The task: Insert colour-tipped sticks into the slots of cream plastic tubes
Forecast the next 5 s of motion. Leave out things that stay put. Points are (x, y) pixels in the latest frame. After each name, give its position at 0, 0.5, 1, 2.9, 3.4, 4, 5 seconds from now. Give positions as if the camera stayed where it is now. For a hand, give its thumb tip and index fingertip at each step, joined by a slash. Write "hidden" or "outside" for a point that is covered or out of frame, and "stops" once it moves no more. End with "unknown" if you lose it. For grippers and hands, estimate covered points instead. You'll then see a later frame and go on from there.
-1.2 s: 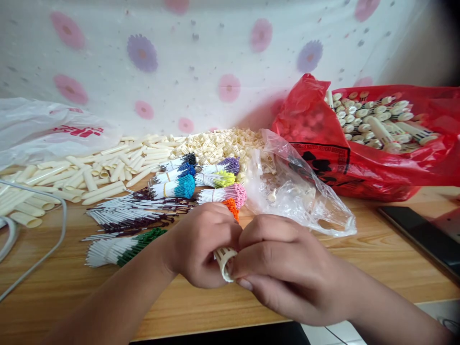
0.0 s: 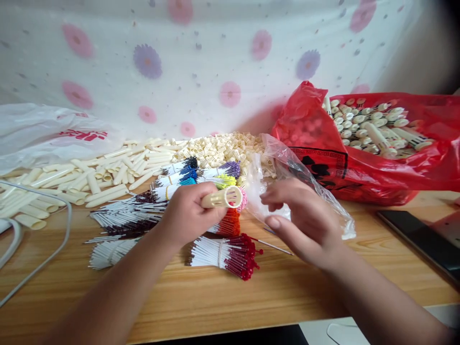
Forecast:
cream slotted plastic tube: (222, 198) (216, 207) (215, 207) (230, 216) (219, 230) (227, 231) (231, 233)
red-tipped stick: hidden hidden hidden (236, 225) (221, 241) (231, 240) (237, 244)
orange-tipped stick: hidden hidden hidden hidden hidden (291, 274) (285, 281)
left hand: (225, 202)/(208, 211) (211, 221)/(205, 220) (210, 223)/(204, 221) (236, 221)/(232, 225) (237, 220)/(220, 225) (238, 217)/(225, 225) (242, 223)/(227, 229)
right hand: (265, 221)/(260, 206) (239, 216)/(235, 216) (251, 214)/(233, 214) (244, 225)/(242, 223) unknown

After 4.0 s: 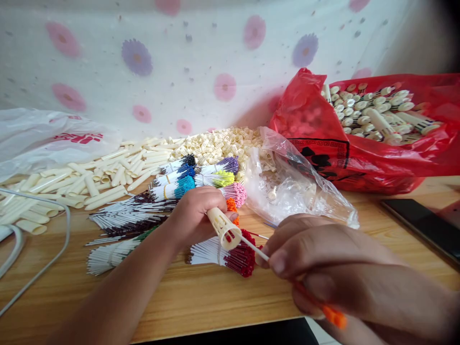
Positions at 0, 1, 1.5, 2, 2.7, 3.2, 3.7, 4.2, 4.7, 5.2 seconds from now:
cream slotted plastic tube: (224, 228) (229, 230) (232, 233) (234, 227) (234, 224) (230, 218) (232, 232) (231, 231) (233, 232) (232, 228)
red-tipped stick: (229, 238) (236, 241) (237, 244) (241, 238) (241, 235) hidden hidden hidden hidden hidden
orange-tipped stick: (286, 274) (281, 281) (271, 274) (267, 258) (249, 238) (244, 232) (239, 245) hidden hidden hidden
left hand: (236, 213)/(222, 223) (240, 219)/(225, 226) (241, 220)/(228, 227) (237, 219)/(226, 223) (238, 228)/(227, 227) (233, 211)/(220, 215) (236, 221)/(223, 222) (237, 226)/(223, 225) (233, 230)/(223, 229) (231, 225)/(219, 226)
right hand: (294, 291)/(274, 300) (268, 268)/(267, 292) (268, 267)/(258, 280) (265, 268)/(260, 268) (272, 256)/(255, 260) (261, 247)/(250, 244) (251, 263)/(246, 260) (250, 254)/(239, 244) (255, 256)/(243, 250) (255, 243)/(243, 239)

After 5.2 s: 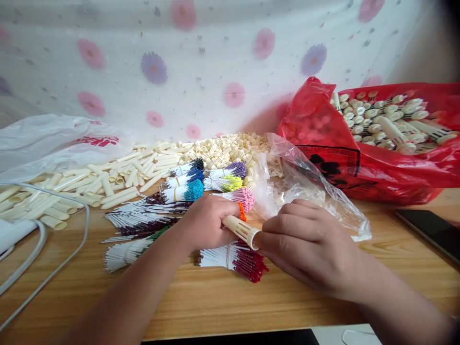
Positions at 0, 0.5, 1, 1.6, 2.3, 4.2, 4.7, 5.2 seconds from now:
cream slotted plastic tube: (241, 231) (228, 198) (220, 197) (220, 199) (208, 178) hidden hidden hidden
left hand: (241, 228)/(229, 229) (225, 204)/(220, 207) (215, 204)/(217, 201) (215, 207)/(216, 208) (212, 189)/(212, 190) unknown
right hand: (267, 247)/(256, 243) (270, 221)/(262, 216) (242, 192)/(245, 194) (261, 178)/(263, 184) (225, 178)/(224, 184) unknown

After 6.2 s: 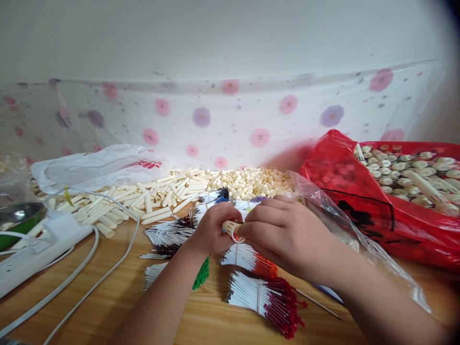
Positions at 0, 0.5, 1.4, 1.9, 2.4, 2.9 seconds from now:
cream slotted plastic tube: (232, 230) (233, 231) (233, 216) (236, 210) (239, 206) (241, 210)
left hand: (242, 231)/(235, 230) (242, 232)/(237, 230) (237, 220)/(236, 216) (234, 215)/(235, 218) (244, 216)/(243, 212) (245, 218)/(240, 219)
right hand: (247, 237)/(243, 238) (247, 242)/(242, 242) (248, 224)/(244, 225) (262, 200)/(259, 202) (260, 219)/(262, 216) (259, 214)/(262, 212)

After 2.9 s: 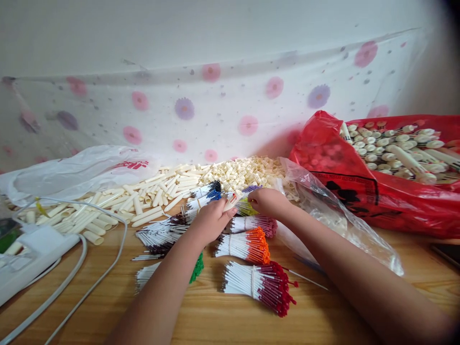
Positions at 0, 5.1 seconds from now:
cream slotted plastic tube: (231, 202) (220, 240)
left hand: (235, 209)/(231, 211) (235, 232)/(235, 224)

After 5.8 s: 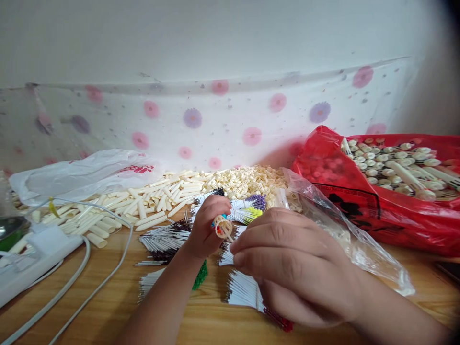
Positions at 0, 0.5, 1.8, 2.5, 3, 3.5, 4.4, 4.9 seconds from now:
cream slotted plastic tube: (223, 227) (223, 228) (230, 229) (230, 230) (229, 229) (230, 230) (231, 230) (223, 200)
blue-tipped stick: (214, 226) (213, 226) (218, 229) (219, 230) (218, 230) (218, 230) (219, 231) (213, 213)
left hand: (229, 224)/(234, 215) (228, 227)/(234, 217) (234, 229)/(237, 222) (234, 231)/(236, 224) (235, 229)/(237, 225) (237, 232)/(238, 221) (236, 229)/(236, 225) (222, 206)/(223, 205)
right hand: (255, 273)/(231, 273) (255, 251)/(231, 252) (247, 239)/(237, 244) (246, 245)/(240, 248) (243, 246)/(237, 248) (243, 240)/(239, 239) (243, 236)/(241, 241) (245, 204)/(243, 200)

